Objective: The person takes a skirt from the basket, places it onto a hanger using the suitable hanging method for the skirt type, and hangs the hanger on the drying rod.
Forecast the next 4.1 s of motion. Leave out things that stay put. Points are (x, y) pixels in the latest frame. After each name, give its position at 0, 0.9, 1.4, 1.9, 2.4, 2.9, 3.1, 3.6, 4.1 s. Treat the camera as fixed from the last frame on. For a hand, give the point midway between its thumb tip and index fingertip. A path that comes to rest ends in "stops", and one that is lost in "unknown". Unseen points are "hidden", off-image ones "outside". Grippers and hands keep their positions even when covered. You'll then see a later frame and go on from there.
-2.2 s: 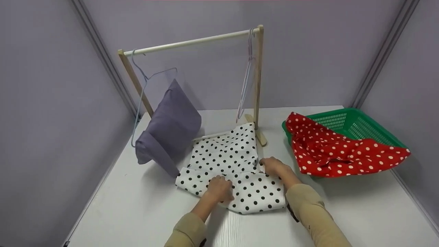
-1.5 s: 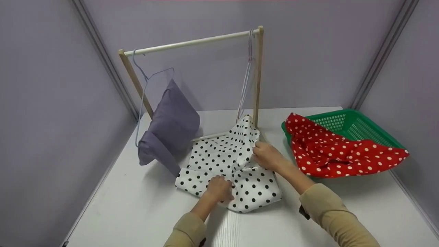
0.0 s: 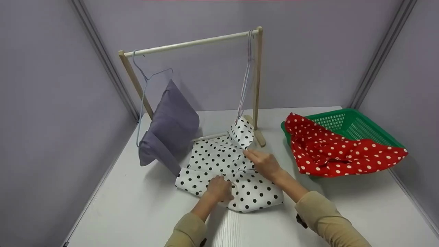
white skirt with black polka dots: (228, 169) (230, 167) (228, 168) (230, 169) (233, 167) (235, 165) (235, 165) (240, 163) (244, 162)
left hand: (229, 196) (229, 196) (229, 196) (229, 196) (229, 196) (230, 194) (227, 194) (206, 190) (207, 182)

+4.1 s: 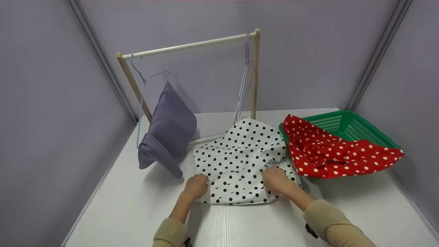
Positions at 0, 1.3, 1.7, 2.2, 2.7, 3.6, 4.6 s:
white skirt with black polka dots: (242, 163) (245, 170) (246, 168) (245, 157) (245, 157) (248, 167) (250, 168)
left hand: (205, 184) (205, 201) (205, 196) (212, 188) (210, 193) (212, 211) (218, 210)
right hand: (265, 178) (263, 197) (260, 196) (264, 178) (266, 177) (273, 211) (252, 215)

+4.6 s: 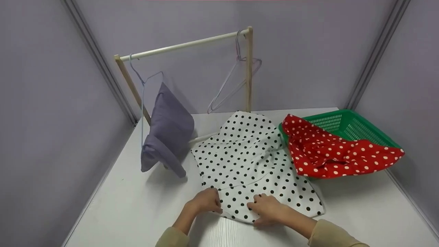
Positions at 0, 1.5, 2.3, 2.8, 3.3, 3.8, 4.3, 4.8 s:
pink wire hanger: (235, 79) (235, 79) (230, 70) (227, 72) (220, 60) (212, 80) (202, 121) (197, 143)
left hand: (218, 212) (198, 111) (209, 103) (207, 97) (205, 97) (193, 131) (191, 158) (193, 179)
right hand: (252, 216) (249, 210) (250, 209) (251, 209) (251, 209) (251, 209) (246, 208) (230, 200)

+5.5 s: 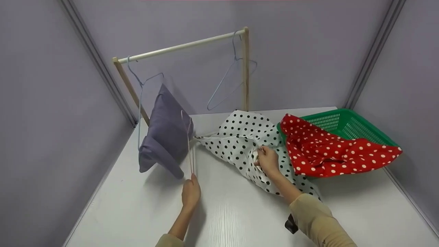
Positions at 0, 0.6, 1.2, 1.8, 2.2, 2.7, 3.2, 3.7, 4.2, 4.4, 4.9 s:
pink wire hanger: (191, 145) (201, 149) (211, 149) (215, 148) (224, 148) (226, 148) (234, 149) (240, 152) (250, 155) (253, 153) (258, 152)
left hand: (194, 180) (208, 183) (220, 182) (223, 184) (223, 190) (227, 186) (215, 161) (212, 158) (207, 149) (202, 148) (195, 154)
right hand: (256, 150) (247, 155) (232, 166) (224, 173) (228, 167) (227, 164) (233, 162) (238, 164) (250, 166) (253, 164) (259, 162)

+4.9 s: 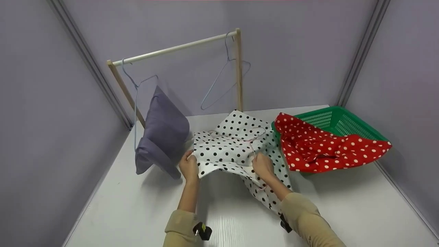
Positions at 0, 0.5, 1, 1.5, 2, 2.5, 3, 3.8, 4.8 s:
white skirt with black polka dots: (241, 153) (238, 158) (232, 158) (229, 155) (239, 154) stops
pink wire hanger: (254, 151) (251, 151) (235, 127) (216, 137) (232, 148) (231, 154) (233, 152) (232, 157) (233, 150)
left hand: (192, 154) (189, 161) (204, 171) (223, 178) (239, 179) (239, 181) (238, 181) (237, 182) (214, 173)
right hand: (255, 161) (252, 158) (243, 137) (232, 141) (240, 148) (231, 157) (229, 153) (221, 157) (220, 149)

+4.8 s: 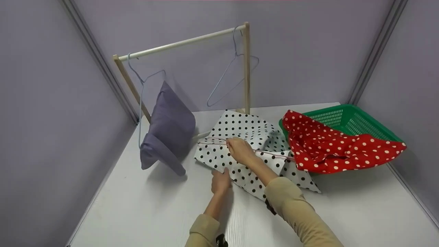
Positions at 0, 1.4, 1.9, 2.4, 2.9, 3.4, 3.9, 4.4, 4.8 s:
white skirt with black polka dots: (244, 152) (242, 156) (237, 157) (232, 155) (231, 149) (230, 156) (228, 160) stops
pink wire hanger: (239, 148) (246, 143) (248, 139) (246, 134) (247, 126) (244, 134) (245, 136) (244, 136) (244, 139)
left hand: (219, 171) (191, 149) (184, 151) (174, 151) (174, 160) (243, 159) (248, 155) (241, 158) (245, 158)
right hand: (226, 146) (238, 139) (241, 134) (242, 129) (243, 121) (241, 130) (241, 131) (240, 131) (238, 134)

